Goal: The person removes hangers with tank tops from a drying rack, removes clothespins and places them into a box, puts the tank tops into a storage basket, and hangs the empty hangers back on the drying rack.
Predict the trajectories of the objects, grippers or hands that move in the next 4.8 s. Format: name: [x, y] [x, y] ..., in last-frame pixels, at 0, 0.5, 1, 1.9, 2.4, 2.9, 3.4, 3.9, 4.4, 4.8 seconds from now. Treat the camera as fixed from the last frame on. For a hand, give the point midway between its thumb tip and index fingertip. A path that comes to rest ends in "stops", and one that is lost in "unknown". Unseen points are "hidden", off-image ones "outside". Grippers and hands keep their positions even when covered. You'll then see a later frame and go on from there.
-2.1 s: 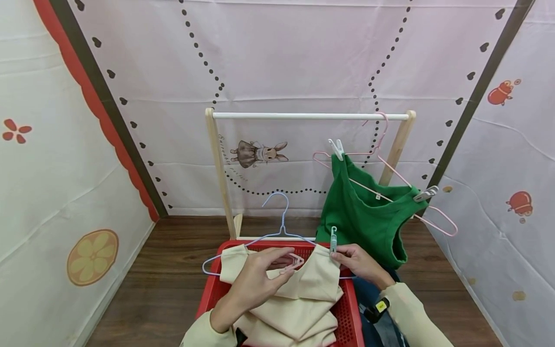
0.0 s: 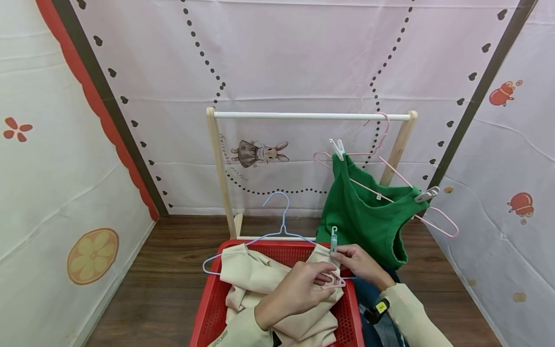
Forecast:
pink clothespin: [334, 281] [341, 288] [347, 289] [354, 296] [355, 295] [356, 295] [356, 296] hidden hidden hidden
cream tank top: [273, 289] [276, 294] [277, 296] [280, 297] [280, 298] [280, 298] [280, 298] [280, 298] [279, 296] [271, 292]
left hand: [325, 278] [333, 284] [339, 287] [348, 294] [348, 294] [348, 295] [350, 294] [348, 292] [343, 288] [332, 279]

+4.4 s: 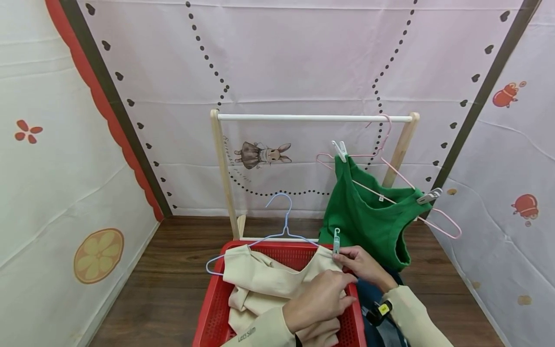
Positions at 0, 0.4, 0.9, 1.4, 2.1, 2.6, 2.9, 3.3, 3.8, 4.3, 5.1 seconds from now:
cream tank top: [281, 297] [274, 293] [295, 311] [288, 303] [287, 302] stops
left hand: [345, 289] [334, 280] [305, 264] [271, 251] [249, 249] [239, 250] [235, 253] [232, 259] [227, 264] stops

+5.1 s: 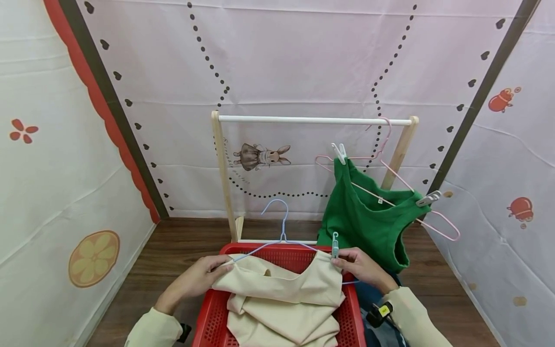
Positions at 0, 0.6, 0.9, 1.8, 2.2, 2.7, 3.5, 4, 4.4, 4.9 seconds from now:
right hand: [320, 262] [322, 261] [319, 256] [319, 250] [319, 251] [320, 251] [323, 247] stops

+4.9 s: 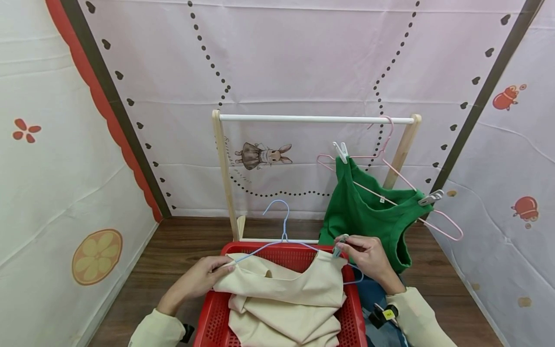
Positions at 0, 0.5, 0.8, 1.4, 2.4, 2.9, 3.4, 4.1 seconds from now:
pale green clothespin: [339, 246] [341, 245] [345, 244] [352, 246] [366, 254] [371, 262] [374, 266] [376, 272]
right hand: [326, 243] [328, 243] [331, 243] [339, 245] [353, 251] [356, 258] [359, 263] [361, 267]

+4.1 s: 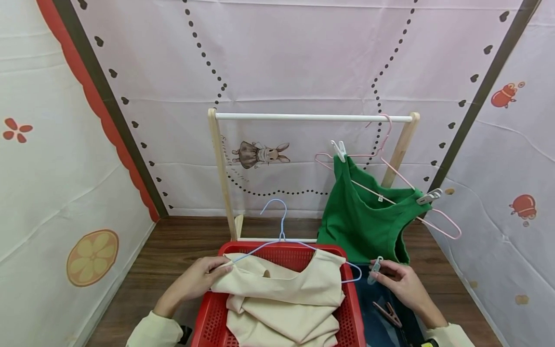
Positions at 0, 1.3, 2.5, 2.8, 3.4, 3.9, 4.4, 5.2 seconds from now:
pale green clothespin: [375, 271] [379, 289] [378, 300] [366, 308] stops
right hand: [359, 266] [360, 290] [361, 298] [359, 290] [347, 260] [326, 248] [305, 244] [289, 250]

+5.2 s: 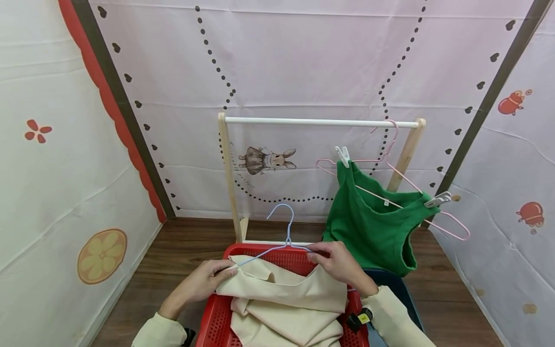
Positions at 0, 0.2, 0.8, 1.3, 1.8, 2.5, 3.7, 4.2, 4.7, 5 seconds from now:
light blue wire hanger: [288, 248] [288, 248] [290, 249] [292, 249] [302, 249] [313, 250] [319, 245] [312, 246] [308, 242] [308, 239]
right hand: [294, 253] [295, 253] [298, 254] [300, 254] [310, 251] [321, 252] [333, 251] [325, 254] [318, 254] [314, 252]

